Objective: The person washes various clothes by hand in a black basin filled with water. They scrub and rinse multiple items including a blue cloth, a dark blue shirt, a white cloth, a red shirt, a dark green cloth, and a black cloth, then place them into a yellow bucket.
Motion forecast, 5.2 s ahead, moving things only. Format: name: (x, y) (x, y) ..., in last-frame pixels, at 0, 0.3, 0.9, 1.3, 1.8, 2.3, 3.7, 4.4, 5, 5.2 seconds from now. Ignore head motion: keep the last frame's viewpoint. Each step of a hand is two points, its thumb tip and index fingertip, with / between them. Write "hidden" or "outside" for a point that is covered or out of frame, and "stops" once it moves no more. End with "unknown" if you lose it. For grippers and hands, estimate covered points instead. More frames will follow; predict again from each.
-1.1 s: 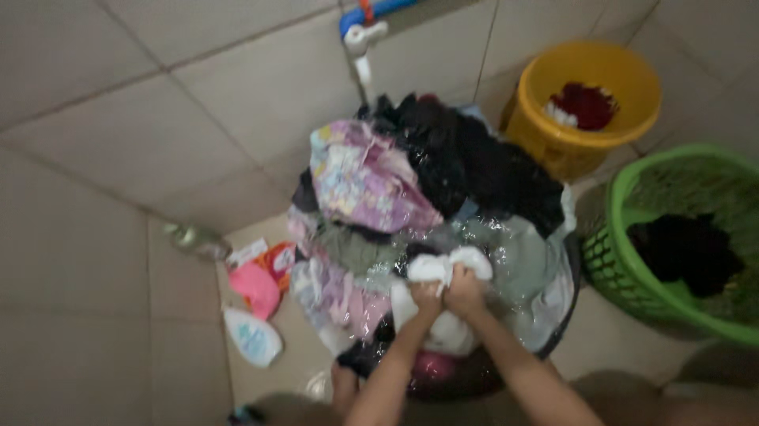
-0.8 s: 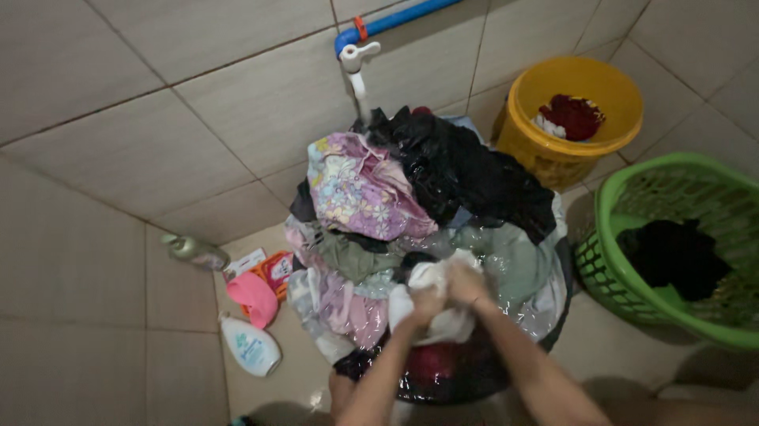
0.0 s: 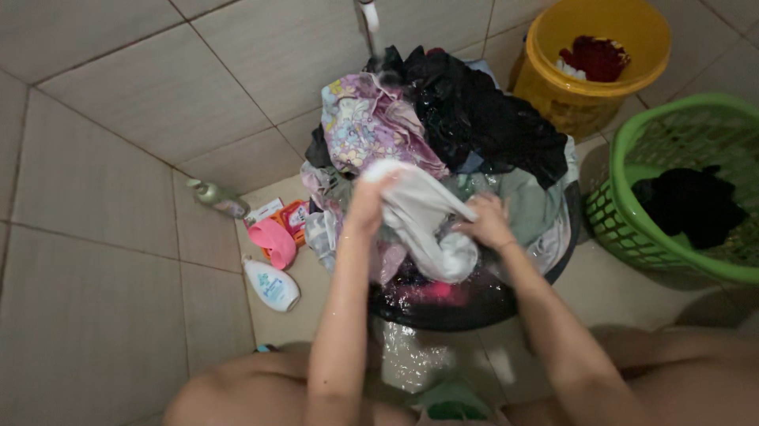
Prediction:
white cloth with dark print: (422, 220) (445, 224) (456, 214) (452, 235) (449, 212) (440, 211) (404, 216) (449, 251) (452, 237) (445, 235)
left hand: (397, 180)/(404, 174) (436, 192)/(450, 197) (389, 189)/(411, 188) (412, 230)/(413, 220) (392, 201)/(403, 197) (383, 188)/(400, 184) (351, 221)/(360, 210) (435, 265)/(413, 245) (456, 251)/(449, 241) (436, 228)/(435, 230)
right hand: (444, 231)/(446, 205) (440, 200)/(439, 187) (537, 166)/(540, 173) (473, 230)/(472, 223) (510, 178)/(511, 175) (497, 186)/(496, 173) (499, 211)/(500, 206) (454, 224)/(474, 199) (457, 242)/(467, 236) (451, 236)/(459, 232)

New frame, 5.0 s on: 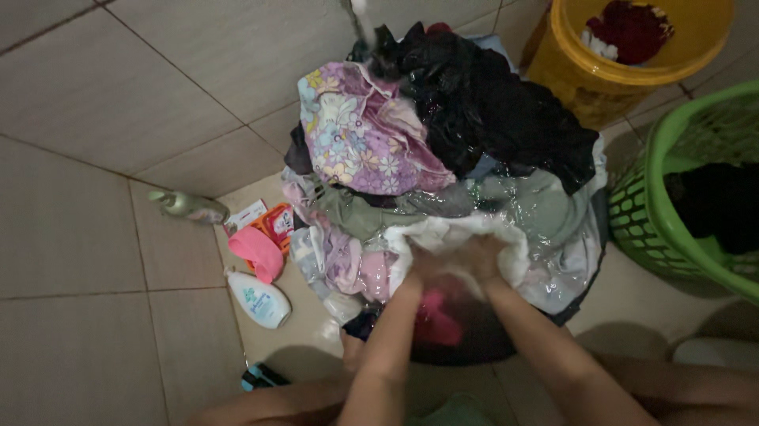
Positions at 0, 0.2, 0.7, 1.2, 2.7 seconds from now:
white cloth with dark print: (455, 243) (448, 243) (467, 182) (450, 218) (430, 263)
left hand: (460, 262)/(452, 248) (438, 238)/(437, 239) (456, 235)/(430, 196) (416, 191)/(431, 183) (471, 234)/(461, 235)
right hand: (461, 247)/(471, 240) (454, 243)/(463, 238) (552, 177)/(570, 163) (487, 209)/(459, 209) (386, 310)/(377, 302)

